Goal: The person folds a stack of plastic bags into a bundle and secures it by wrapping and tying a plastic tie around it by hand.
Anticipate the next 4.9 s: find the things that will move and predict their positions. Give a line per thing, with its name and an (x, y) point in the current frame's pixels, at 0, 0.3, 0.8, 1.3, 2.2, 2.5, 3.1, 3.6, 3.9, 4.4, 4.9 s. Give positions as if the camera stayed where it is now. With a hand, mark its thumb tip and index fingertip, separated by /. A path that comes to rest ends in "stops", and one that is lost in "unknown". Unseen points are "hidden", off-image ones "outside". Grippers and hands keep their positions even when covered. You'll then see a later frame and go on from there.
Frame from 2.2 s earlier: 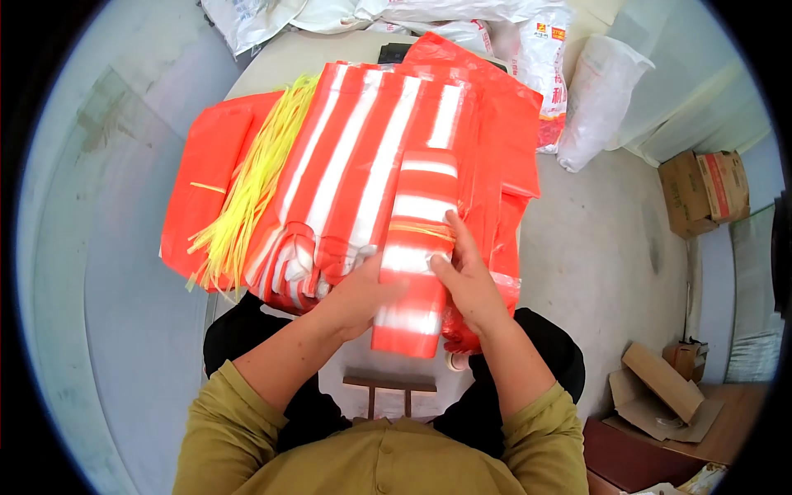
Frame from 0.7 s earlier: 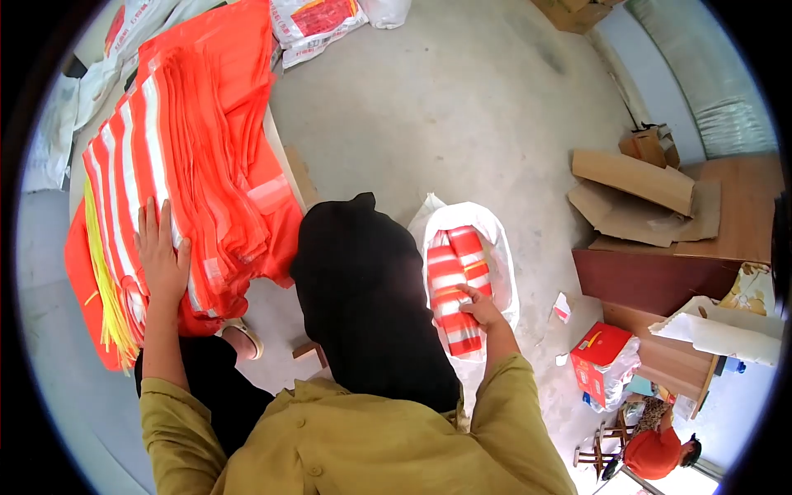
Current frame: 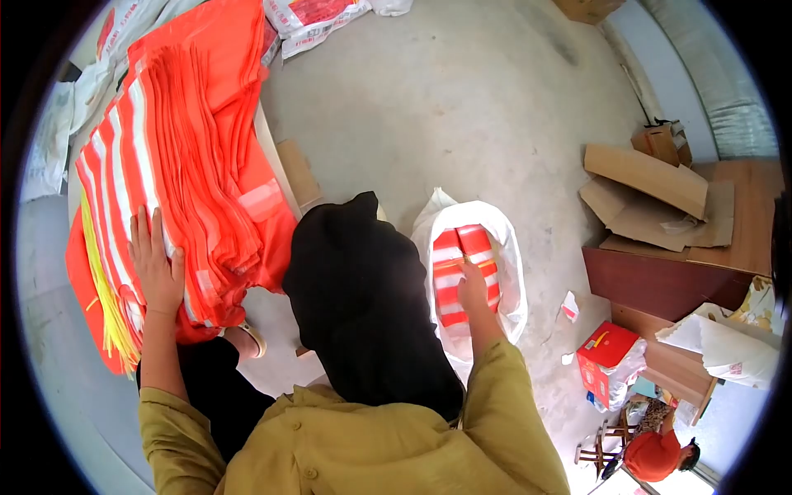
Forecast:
stack of red-and-white striped plastic bags: (123, 182) (123, 182) (123, 182) (123, 182) (118, 204) (112, 195) (125, 190) (129, 233) (131, 231) (133, 212) (130, 213)
left hand: (180, 242)/(156, 207) (179, 242)/(156, 208) (174, 248)/(156, 210) (132, 282)/(108, 250) (117, 289)/(111, 261) (93, 283)/(93, 264) (98, 280)/(101, 261) (137, 343)/(113, 299) (138, 345)/(128, 304) (123, 275)/(126, 250) (145, 284)/(145, 268)
right hand: (461, 279)/(458, 262) (441, 310)/(447, 291) (461, 253)/(460, 244) (188, 255)/(169, 238) (132, 260)/(114, 261) (132, 256)/(124, 246) (131, 227)/(131, 223) (167, 280)/(146, 280) (172, 286)/(159, 290) (176, 294)/(166, 293) (166, 287)/(154, 291)

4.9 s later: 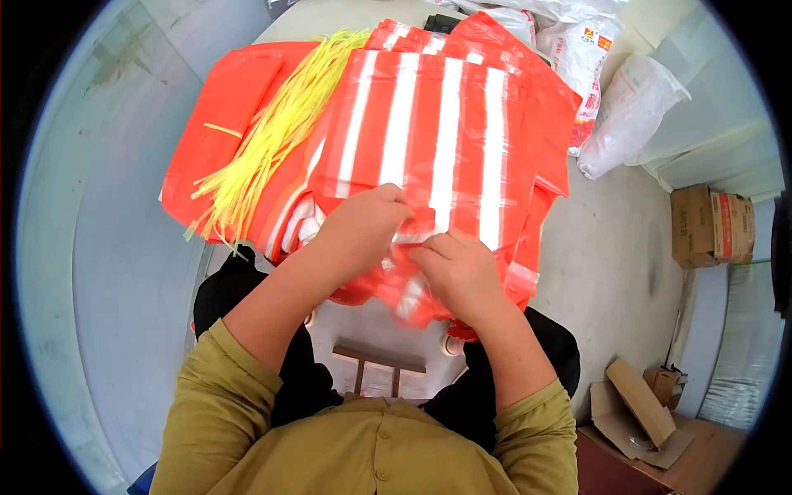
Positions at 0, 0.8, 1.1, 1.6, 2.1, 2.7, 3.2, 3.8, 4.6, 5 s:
stack of red-and-white striped plastic bags: (421, 155) (427, 147) (429, 145) (429, 156) (424, 146) (425, 146) (423, 145) (425, 145) (430, 183) (425, 186)
left hand: (391, 229)/(405, 219) (386, 211)/(400, 205) (389, 210)/(400, 208) (390, 253)/(412, 241) (390, 258)/(400, 250) (403, 258)/(407, 251) (406, 234)/(394, 229) (398, 238)/(415, 216) (359, 251)/(357, 238) (359, 224)/(344, 226)
right hand: (429, 265)/(415, 255) (518, 209)/(533, 187) (508, 224)/(532, 190) (493, 266)/(483, 252) (442, 222)/(434, 203) (428, 208)/(427, 191) (426, 266)/(424, 249) (436, 246)/(427, 221) (456, 247)/(456, 243) (466, 222)/(467, 209)

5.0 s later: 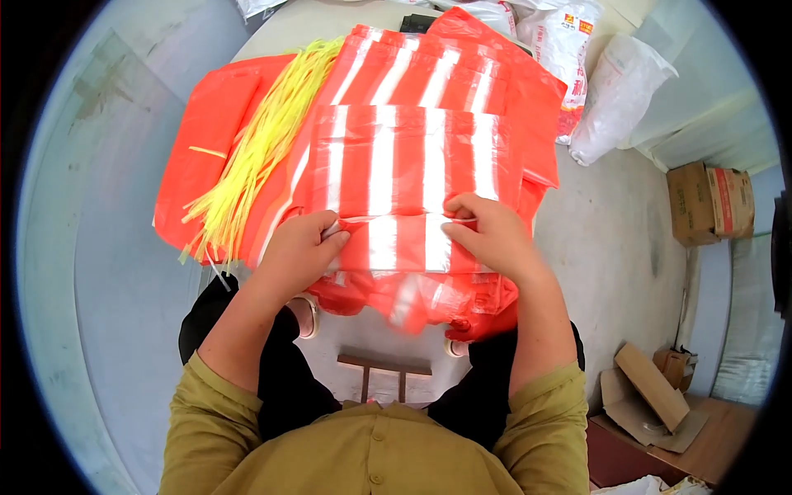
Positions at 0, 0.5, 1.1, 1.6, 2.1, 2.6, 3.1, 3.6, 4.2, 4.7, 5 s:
stack of red-and-white striped plastic bags: (407, 192) (406, 191) (407, 187) (413, 204) (414, 202) (415, 205) (417, 205) (415, 200) (417, 192) (424, 186) (465, 179)
left hand: (344, 236)/(330, 239) (340, 256)/(334, 229) (323, 258)/(337, 226) (316, 221)/(324, 218) (316, 193)/(322, 192) (322, 199)/(312, 189) (373, 253)/(391, 208) (337, 235)/(362, 192) (375, 220)/(403, 172) (364, 196)/(382, 166) (383, 232)/(392, 207)
right hand: (451, 225)/(453, 211) (469, 252)/(472, 230) (460, 263)/(441, 229) (508, 255)/(504, 247) (508, 216)/(504, 204) (502, 221)/(496, 212) (438, 265)/(435, 216) (466, 245)/(457, 206) (451, 221)/(441, 182) (493, 213)/(476, 181) (549, 179)/(562, 161)

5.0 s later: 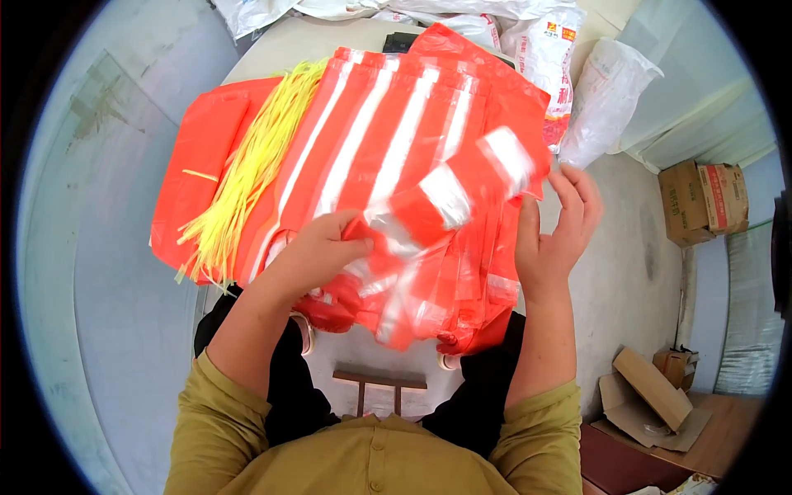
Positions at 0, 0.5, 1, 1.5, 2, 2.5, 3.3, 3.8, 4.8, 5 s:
stack of red-and-white striped plastic bags: (443, 198) (415, 221) (417, 239) (416, 237) (438, 230) (438, 234) (440, 235) (420, 239) (449, 254) (450, 253)
yellow plastic tie: hidden hidden hidden hidden hidden hidden (244, 218) (392, 201) (414, 225) (421, 223)
left hand: (365, 253)/(374, 228) (397, 281)/(391, 211) (378, 301)/(405, 253) (375, 307)/(404, 253) (410, 311)/(431, 262) (286, 205)/(281, 192) (250, 183)/(252, 189) (410, 265)/(413, 262) (447, 267)/(446, 234) (451, 267)/(448, 234)
right hand: (523, 194)/(534, 176) (430, 269)/(429, 265) (445, 213)/(447, 208) (454, 214)/(467, 179) (435, 228)/(477, 182) (438, 227)/(462, 175) (447, 218)/(478, 177) (429, 227)/(458, 189) (464, 233)/(476, 200) (468, 228)/(474, 200)

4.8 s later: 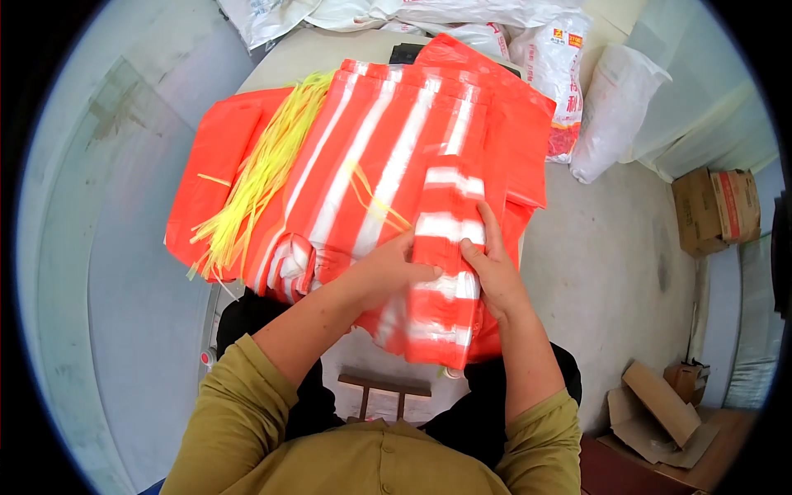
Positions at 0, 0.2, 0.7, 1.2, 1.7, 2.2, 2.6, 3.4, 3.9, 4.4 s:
yellow plastic tie: (411, 230) (417, 229) (417, 229) (427, 230) (438, 238) (426, 222) (434, 234) (437, 234) (442, 244) (440, 240)
left hand: (441, 272)/(443, 240) (444, 272)/(445, 240) (441, 269)/(443, 243) (432, 268)/(424, 219) (437, 271)/(420, 219) (417, 254)/(421, 221) (430, 258)/(450, 235) (425, 234)/(421, 229) (430, 238)/(424, 240) (424, 234)/(421, 239)
right hand: (460, 239)/(475, 208) (464, 235)/(473, 208) (475, 241)/(483, 213) (510, 261)/(515, 263) (460, 250)/(449, 245) (436, 246)/(426, 225) (431, 246)/(426, 243) (447, 243)/(442, 229) (450, 249)/(443, 246) (442, 240)/(440, 232)

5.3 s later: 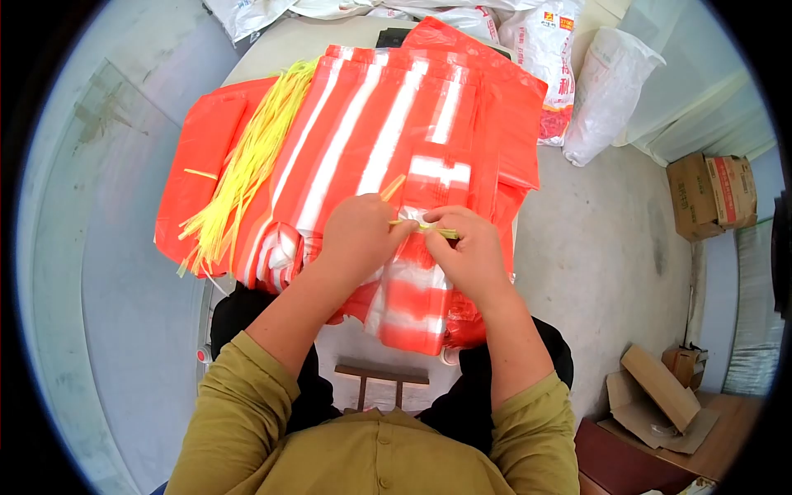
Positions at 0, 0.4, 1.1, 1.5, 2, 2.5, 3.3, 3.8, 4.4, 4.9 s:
stack of red-and-white striped plastic bags: (426, 251) (422, 251) (419, 254) (419, 254) (416, 255) (418, 255) (418, 254) (389, 262) (420, 240) (418, 241)
yellow plastic tie: (426, 228) (410, 221) (425, 232) (419, 226) (414, 226) (415, 228) (416, 237) (400, 254) (424, 221) (421, 220)
left hand: (410, 226)/(379, 232) (398, 217)/(385, 218) (404, 234)/(417, 208) (407, 229)/(404, 223) (404, 237)/(402, 235) (406, 221)/(404, 226) (388, 229)/(383, 216) (379, 239)/(394, 242) (413, 269)/(406, 246) (408, 258)/(395, 227)
right hand: (430, 232)/(433, 238) (418, 228)/(418, 230) (415, 233)/(410, 225) (415, 240)/(417, 227) (418, 233)/(412, 220) (417, 232)/(412, 218) (448, 242)/(455, 204) (428, 242)/(443, 195) (457, 207)/(470, 188) (448, 225)/(442, 213)

